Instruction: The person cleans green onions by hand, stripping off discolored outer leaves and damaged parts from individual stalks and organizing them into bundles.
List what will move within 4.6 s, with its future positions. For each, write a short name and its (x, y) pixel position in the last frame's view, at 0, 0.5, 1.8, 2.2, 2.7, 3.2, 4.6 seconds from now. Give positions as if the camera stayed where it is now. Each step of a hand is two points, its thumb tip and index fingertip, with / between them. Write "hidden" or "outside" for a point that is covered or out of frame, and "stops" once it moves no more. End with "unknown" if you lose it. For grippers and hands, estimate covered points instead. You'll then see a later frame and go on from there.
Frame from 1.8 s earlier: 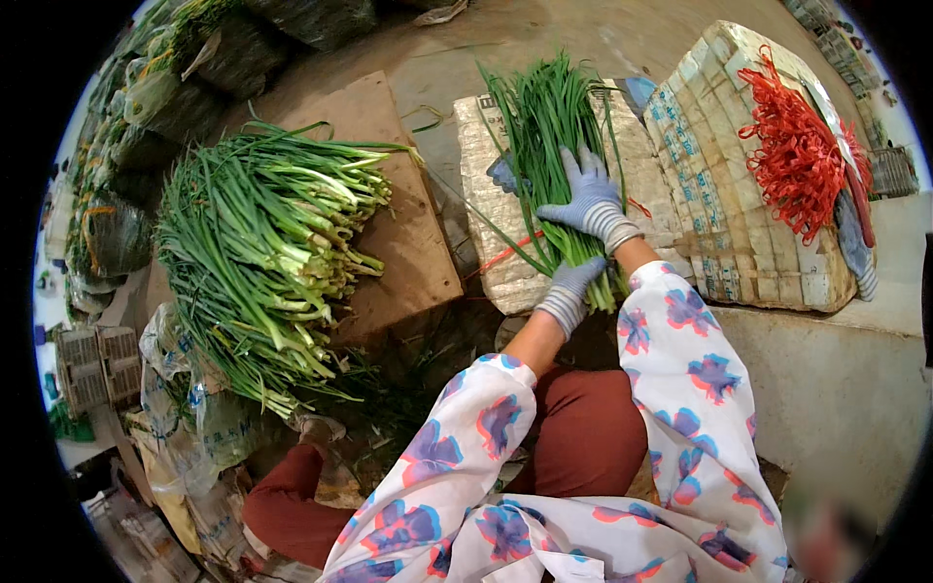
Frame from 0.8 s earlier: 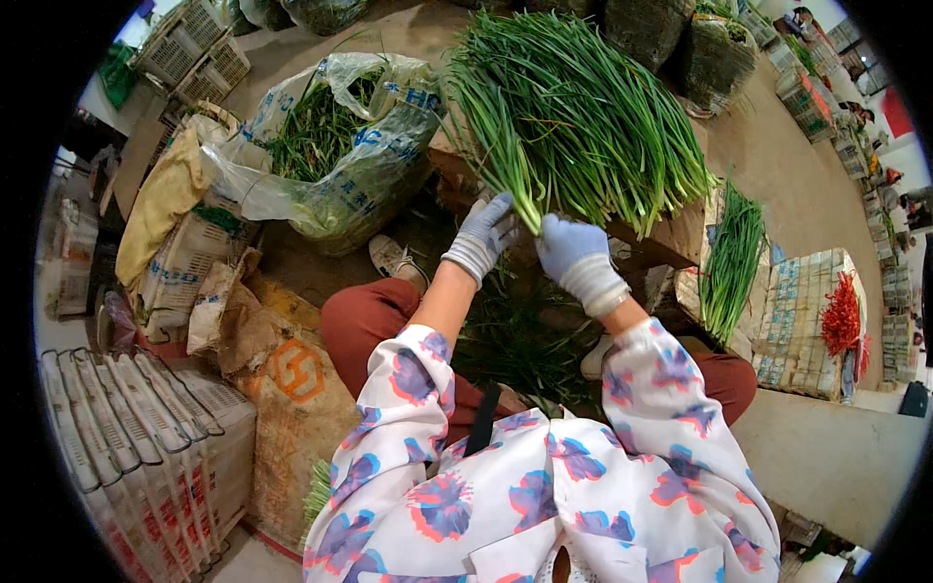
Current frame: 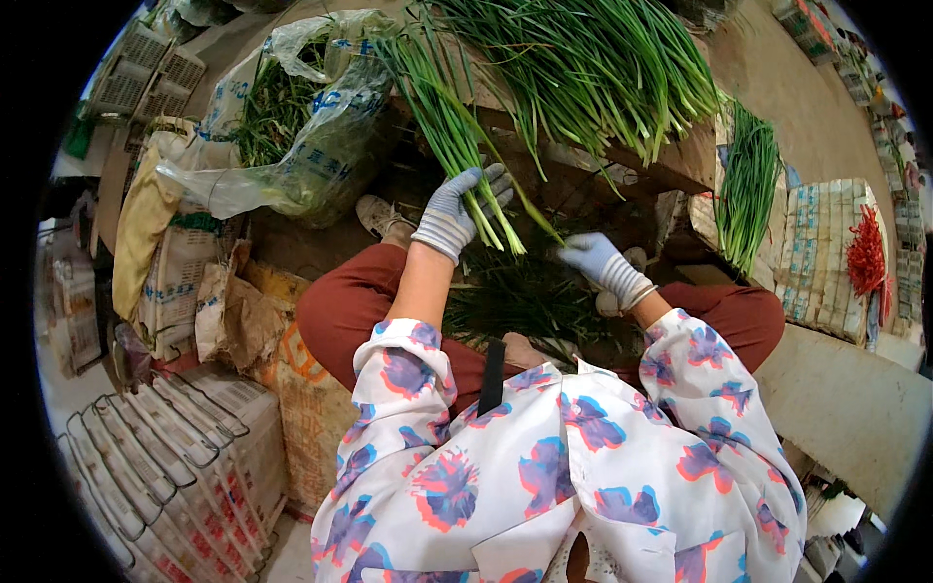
small bunch of green onions: (449, 134) (468, 129) (461, 138) (483, 138) (773, 169) (760, 208) hidden
left hand: (477, 174)/(483, 162) (499, 180)/(508, 168) (498, 172)/(507, 164) (544, 190)/(538, 182) (445, 143)/(453, 138) (525, 133)/(525, 132) (563, 110)/(554, 95)
right hand: (560, 257)/(558, 251) (515, 223)/(517, 208) (583, 207)/(560, 200) (535, 235)/(552, 212) (874, 295)/(872, 268) (760, 245)/(766, 248) (663, 141)/(680, 135)

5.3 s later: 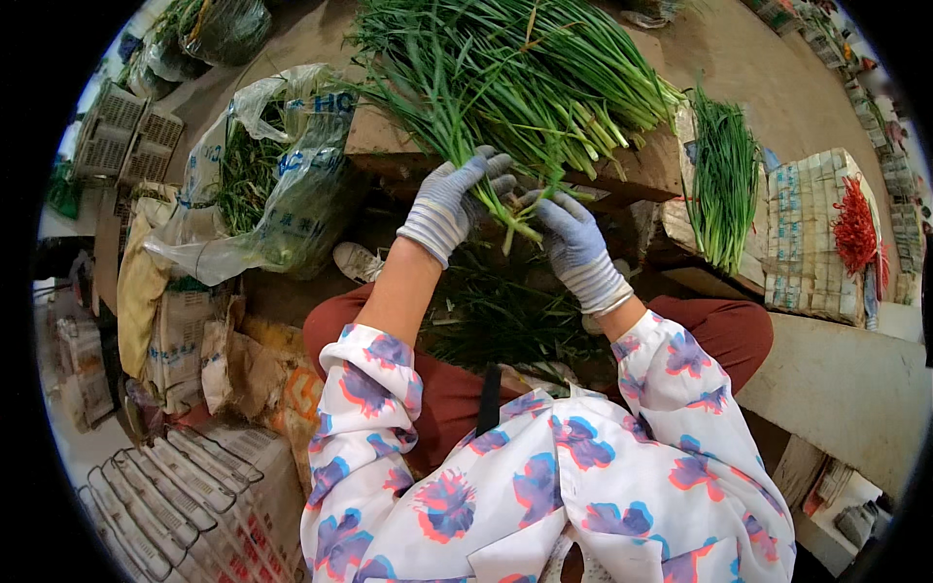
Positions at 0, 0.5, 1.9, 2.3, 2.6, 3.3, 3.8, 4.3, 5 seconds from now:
bunch of long green onions: (449, 134) (426, 152) (446, 147) (473, 214) (448, 168) (467, 141) (449, 146) (413, 114) (506, 169)
damaged green onion stalk: (551, 178) (597, 256) hidden hidden hidden hidden hidden hidden hidden
left hand: (482, 160)/(492, 152) (457, 156)/(463, 149) (485, 163)/(492, 159) (522, 265)/(524, 266) (512, 177)/(531, 162) (518, 180)/(535, 168) (503, 183)/(511, 173) (448, 132)/(461, 123) (529, 204)/(528, 207)
right hand: (541, 206)/(527, 201) (576, 303)/(569, 289) (574, 244)/(569, 223) (579, 190)/(581, 186) (583, 224)/(587, 217) (545, 242)/(546, 245) (549, 237)/(544, 233) (604, 154)/(623, 150) (550, 256)/(544, 246)

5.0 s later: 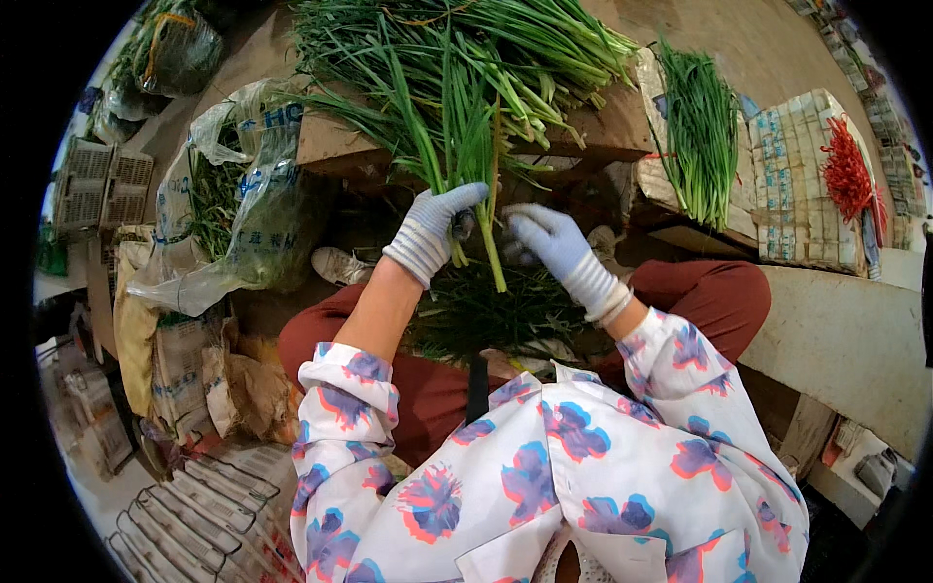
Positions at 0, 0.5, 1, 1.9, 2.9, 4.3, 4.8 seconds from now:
bunch of long green onions: (452, 153) (439, 157) (449, 148) (450, 133) (368, 212) (422, 158) (425, 157)
yellowed onion leaf: (496, 153) (519, 196) hidden hidden hidden hidden hidden
left hand: (480, 186)/(482, 189) (466, 183)/(479, 184) (474, 180)/(483, 182) (485, 175)/(490, 179) (384, 289)/(394, 293) (453, 189)/(459, 188) (451, 193)/(460, 185)
right hand: (511, 237)/(505, 226) (530, 284)/(521, 283) (511, 246)/(504, 240) (505, 215)/(516, 191) (547, 199)/(562, 171) (524, 286)/(519, 281) (510, 263)/(497, 257)

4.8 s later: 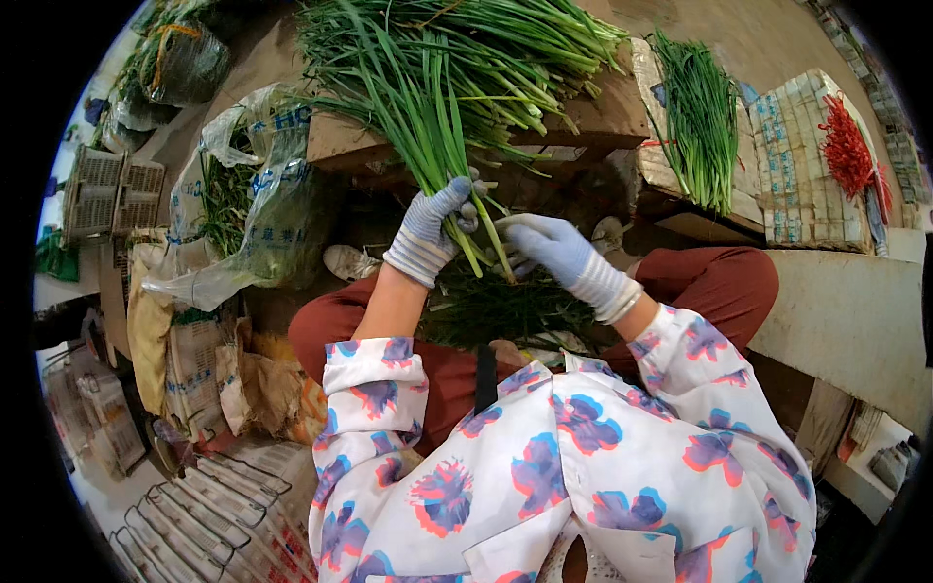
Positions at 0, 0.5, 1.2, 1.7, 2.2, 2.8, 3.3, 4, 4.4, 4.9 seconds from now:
bunch of long green onions: (430, 146) (353, 208) (380, 188) (388, 185) (205, 240) (384, 126) (388, 132) (283, 171) (372, 151) (344, 212)
left hand: (455, 179)/(465, 172) (407, 244)/(414, 235) (433, 213)/(429, 215) (427, 204)/(427, 206) (195, 270)/(207, 282) (439, 149)/(451, 147) (421, 162)/(441, 159) (342, 170)/(349, 164) (396, 168)/(411, 161) (334, 293)/(359, 296)
right hand: (514, 245)/(502, 241) (456, 280)/(456, 267) (467, 259)/(473, 248) (591, 267)/(579, 263) (484, 260)/(467, 230) (536, 198)/(544, 187) (564, 279)/(544, 259) (443, 197)/(467, 184) (432, 223)/(438, 213) (383, 256)/(378, 279)

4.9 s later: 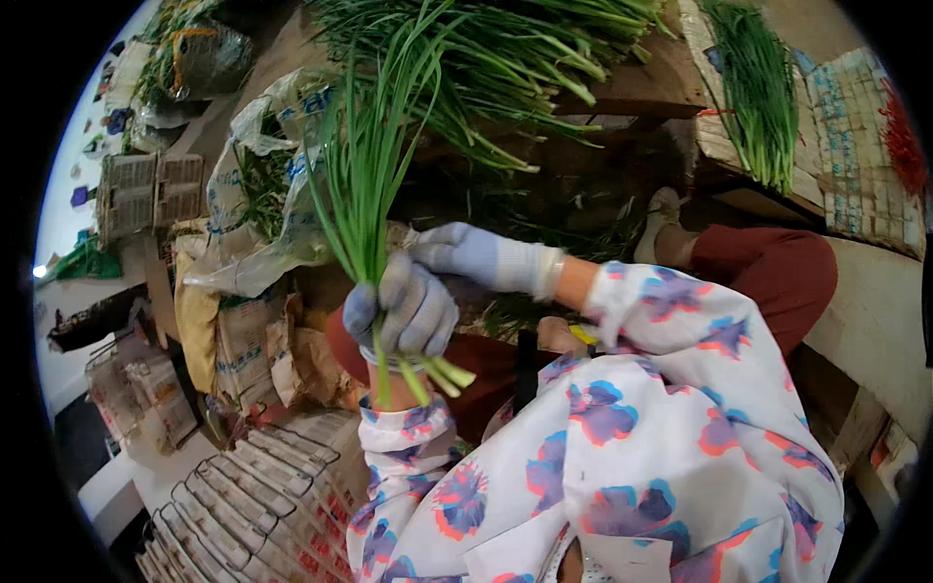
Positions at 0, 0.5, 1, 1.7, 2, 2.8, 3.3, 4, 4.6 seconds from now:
bunch of long green onions: (364, 211) (364, 290) (308, 290) (278, 226) (387, 160) (419, 134) (403, 135) (393, 140) (316, 162)
left hand: (362, 298)/(387, 300) (334, 407)/(360, 407) (330, 383)/(350, 396) (325, 225)/(330, 207) (447, 175)/(448, 168) (469, 161)/(466, 145) (439, 158)/(443, 146) (428, 160)/(433, 143) (351, 179)/(363, 140)
right hand: (420, 243)/(417, 265) (440, 327)/(400, 259) (525, 300)/(505, 259) (557, 216)/(568, 169) (505, 174)/(500, 181) (490, 212)/(498, 200) (558, 259)/(545, 227) (560, 263)/(563, 251) (493, 159)/(503, 156)

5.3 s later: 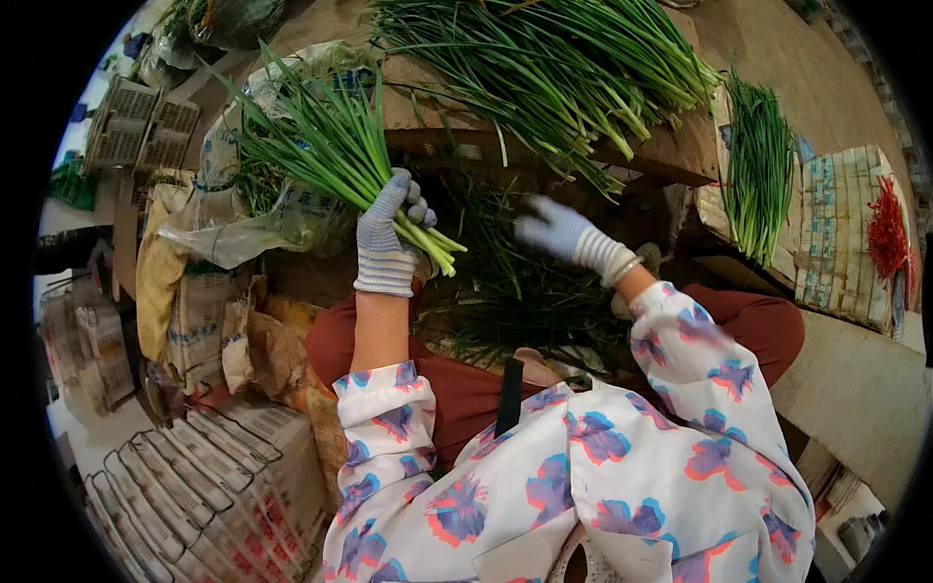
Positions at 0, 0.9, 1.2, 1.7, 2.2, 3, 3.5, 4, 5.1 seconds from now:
bunch of long green onions: (343, 160) (280, 294) (271, 224) (351, 156) (427, 171) (447, 158) (448, 163) (413, 146) (452, 152)
left hand: (391, 189)/(391, 188) (314, 319)/(322, 301) (334, 228)/(340, 207) (424, 187)/(425, 181) (477, 213)/(481, 208) (501, 211)/(491, 210) (464, 187)/(490, 193) (476, 192)/(480, 177) (486, 192)/(489, 191)
right hand: (511, 241)/(515, 214) (531, 221)/(536, 203) (491, 180)/(491, 180) (626, 183)/(640, 160) (542, 302)/(546, 298) (597, 324)/(600, 317) (532, 276)/(547, 276) (581, 220)/(595, 217) (605, 299)/(604, 283)

